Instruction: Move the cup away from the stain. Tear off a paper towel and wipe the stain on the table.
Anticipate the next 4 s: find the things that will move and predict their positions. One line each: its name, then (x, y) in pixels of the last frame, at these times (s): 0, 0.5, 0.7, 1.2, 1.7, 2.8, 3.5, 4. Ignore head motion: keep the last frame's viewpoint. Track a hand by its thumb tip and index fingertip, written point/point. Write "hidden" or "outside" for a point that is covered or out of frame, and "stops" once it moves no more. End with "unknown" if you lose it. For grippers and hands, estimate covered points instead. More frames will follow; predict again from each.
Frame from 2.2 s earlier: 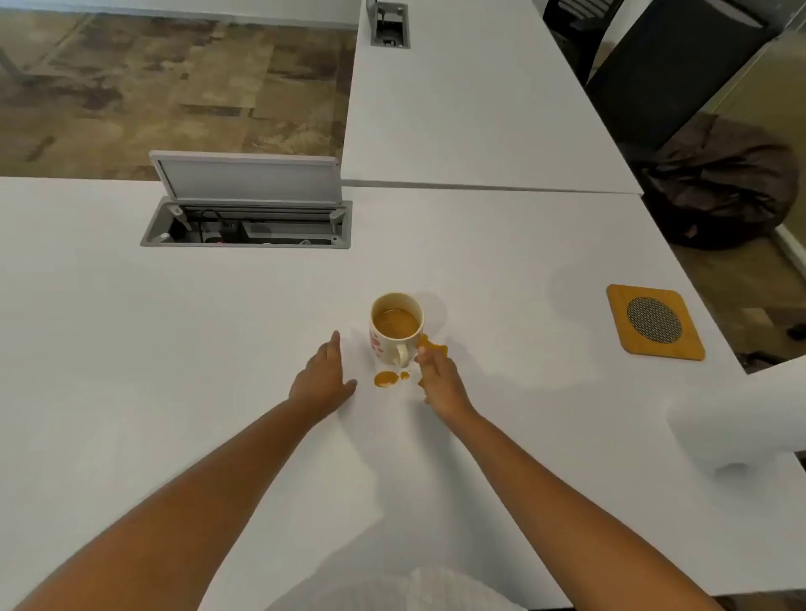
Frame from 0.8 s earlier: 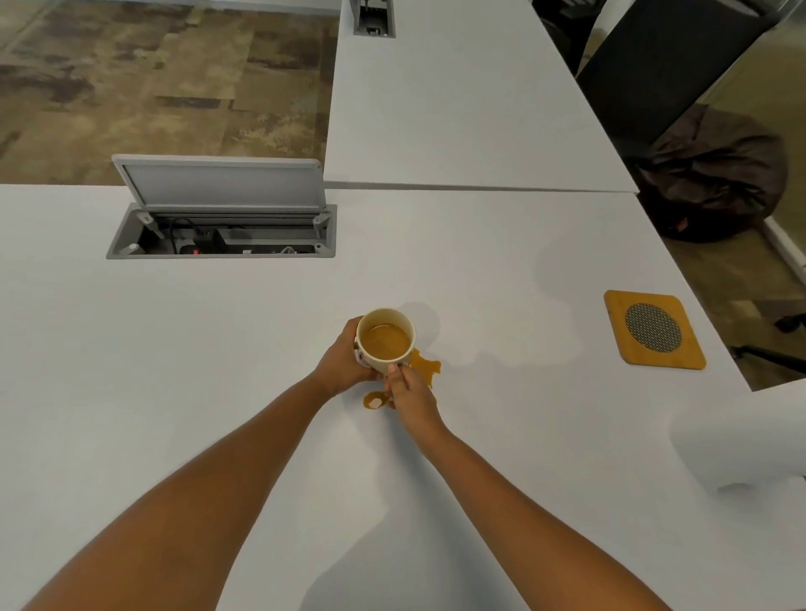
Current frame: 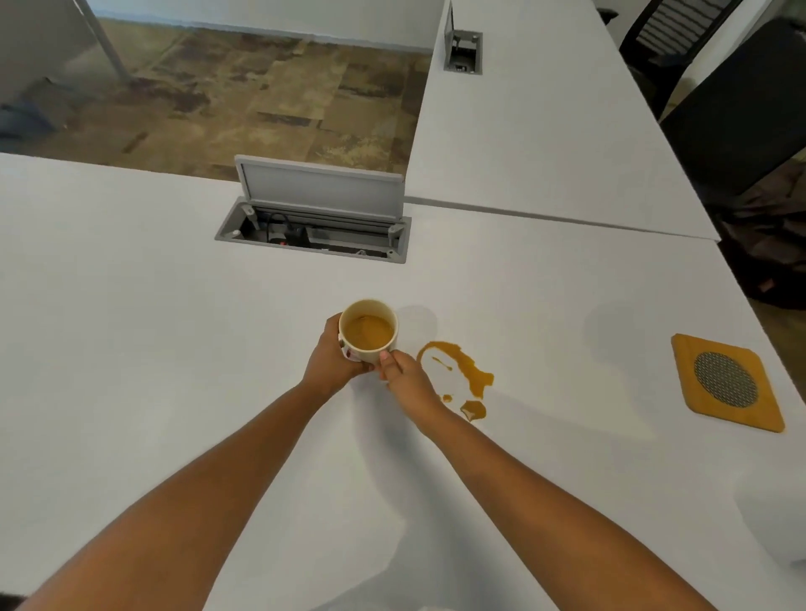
cream mug with pink pattern: (368, 331) (307, 338) (305, 339) (297, 335) (304, 340) (352, 356) stops
white paper towel roll: (776, 517) (776, 517) (776, 517) (776, 517) (776, 517) (776, 517) outside (665, 417)
left hand: (383, 361)/(354, 312) (331, 364)/(295, 325) (329, 367)/(292, 329) (325, 362)/(286, 327) (325, 376)/(281, 361) (628, 397)/(630, 396) (716, 441)/(696, 422) (654, 404)/(675, 337)
right hand: (383, 348)/(372, 360) (331, 350)/(325, 368) (332, 352)/(326, 368) (327, 348)/(324, 364) (333, 348)/(338, 356) (635, 390)/(641, 390) outside (706, 425)/(709, 383)

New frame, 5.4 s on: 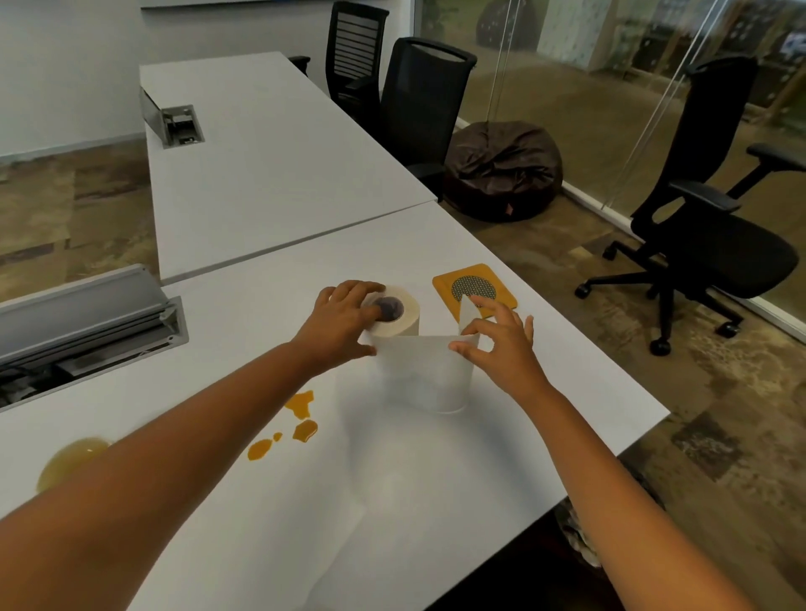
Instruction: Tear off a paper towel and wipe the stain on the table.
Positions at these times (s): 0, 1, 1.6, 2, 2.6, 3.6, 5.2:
white paper towel roll: (393, 343) (382, 341) (384, 340) (384, 338) (383, 337) (386, 337) (394, 319)
white paper towel sheet: (441, 368) (453, 360) (456, 362) (460, 362) (471, 374) (483, 378) (401, 445)
left hand: (375, 350)/(388, 305) (396, 323)/(380, 301) (396, 323)/(382, 304) (397, 333)/(382, 298) (375, 338)/(380, 296) (380, 334)/(382, 295) (387, 327)/(389, 300)
right hand: (451, 341)/(460, 338) (468, 334)/(480, 326) (473, 338)/(487, 333) (479, 355)/(494, 333) (510, 361)/(524, 343) (541, 372)/(554, 364) (446, 442)/(472, 434)

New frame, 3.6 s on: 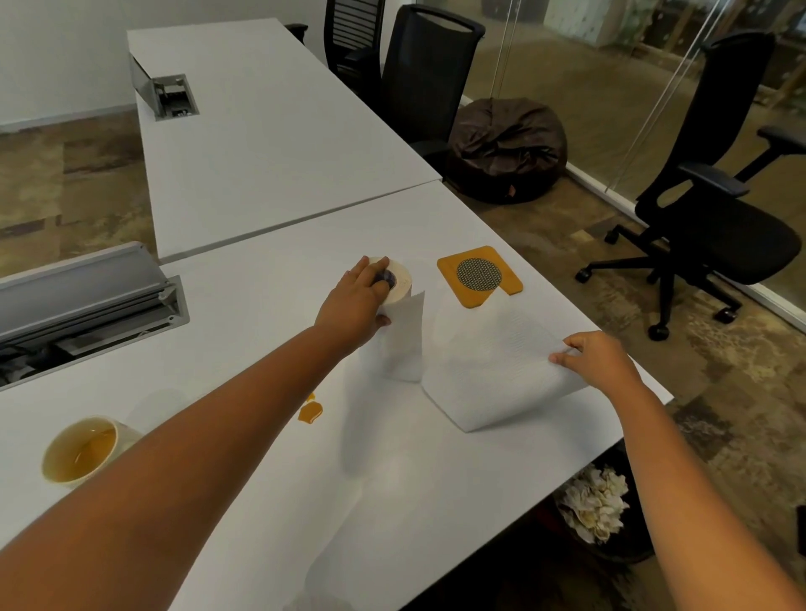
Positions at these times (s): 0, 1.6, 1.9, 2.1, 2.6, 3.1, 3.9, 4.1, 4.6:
white paper towel roll: (394, 319) (401, 300) (436, 316) (462, 324) (538, 323) (558, 329) (564, 343) stops
white paper towel sheet: (494, 362) (409, 427) (402, 424) (402, 424) (402, 424) (402, 424) (366, 405) (361, 408) (348, 411)
left hand: (387, 316)/(389, 276) (395, 309)/(398, 281) (427, 322)/(442, 289) (456, 337)/(473, 307) (526, 336)/(520, 275) (551, 330)/(549, 282) (357, 437)/(360, 418) (347, 445)/(338, 430) (318, 449)/(314, 453)
right hand: (548, 355)/(562, 348) (451, 425)/(477, 417) (428, 367)/(466, 317) (432, 350)/(473, 295) (511, 331)/(557, 300) (533, 345)/(579, 317) (413, 414)/(438, 403) (417, 412)/(438, 407) (421, 413)/(432, 418)

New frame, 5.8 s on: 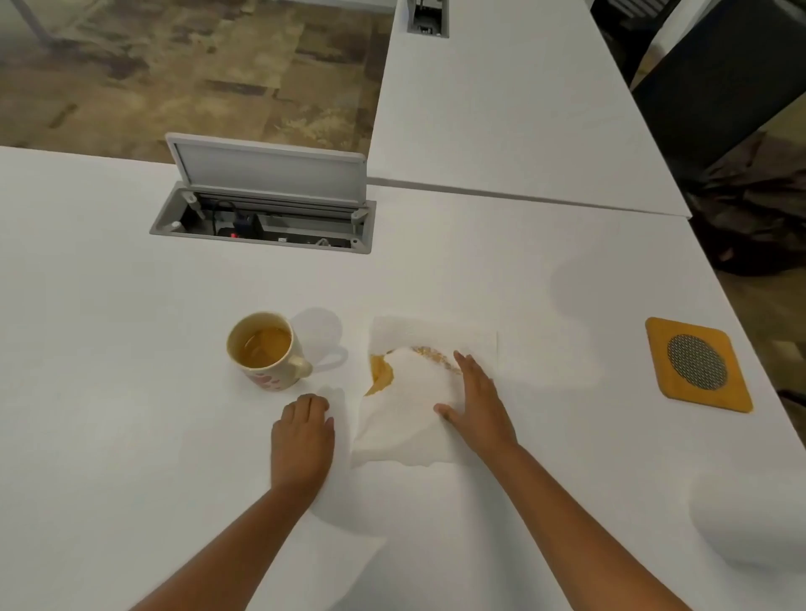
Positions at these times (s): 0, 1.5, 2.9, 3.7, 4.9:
white paper towel sheet: (422, 392) (406, 386) (407, 389) (408, 392) (394, 395)
left hand: (325, 418)/(321, 406) (306, 428)/(305, 407) stops
right hand: (436, 403)/(459, 352) (384, 364)/(415, 329) (439, 406)/(453, 333) (433, 372)/(448, 330) (456, 381)/(454, 378)

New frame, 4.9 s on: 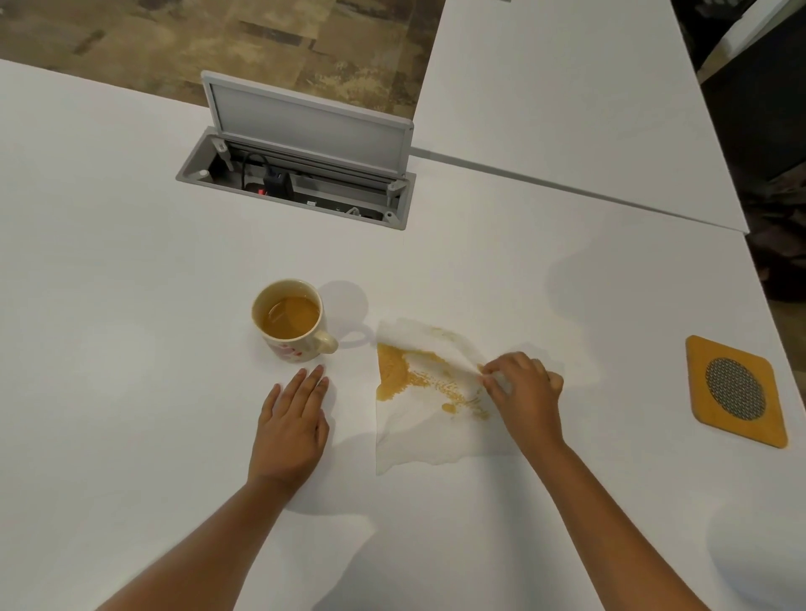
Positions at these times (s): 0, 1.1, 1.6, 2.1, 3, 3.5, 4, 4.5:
white paper towel sheet: (441, 396) (422, 415) (410, 413) (422, 351) (407, 397) (483, 331) (404, 382) (559, 418)
left hand: (323, 403)/(321, 386) (320, 409)/(320, 386) (322, 410)/(321, 385) (321, 409)/(321, 385) (320, 411)/(321, 384) (319, 409)/(321, 386) (307, 414)/(319, 380) (307, 410)/(318, 378)
right hand: (484, 378)/(483, 375) (468, 404)/(469, 379) (381, 455)/(380, 420) (411, 370)/(384, 337) (406, 421)/(371, 383) (454, 336)/(452, 302) (408, 413)/(373, 381) (547, 437)/(564, 398)

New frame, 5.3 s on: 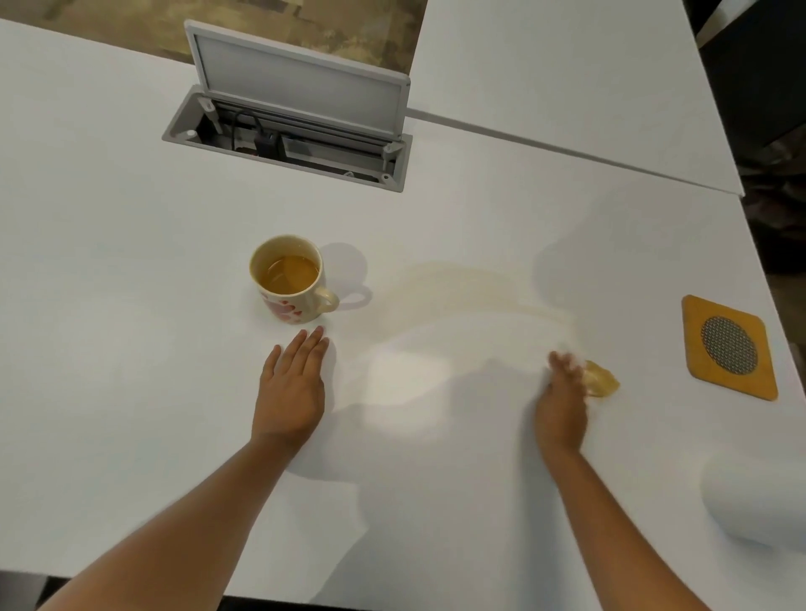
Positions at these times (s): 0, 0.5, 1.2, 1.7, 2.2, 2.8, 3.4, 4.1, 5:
white paper towel sheet: (584, 378) (408, 315) (381, 310) (498, 276) (449, 357) (584, 430) (360, 417) (480, 253) (518, 275)
right hand: (554, 384)/(556, 352) (405, 338)/(378, 313) (361, 327)/(340, 301) (490, 290)/(474, 262) (436, 384)/(426, 339) (556, 450)/(571, 410) (347, 451)/(347, 444) (468, 268)/(469, 258) (518, 278)/(521, 276)

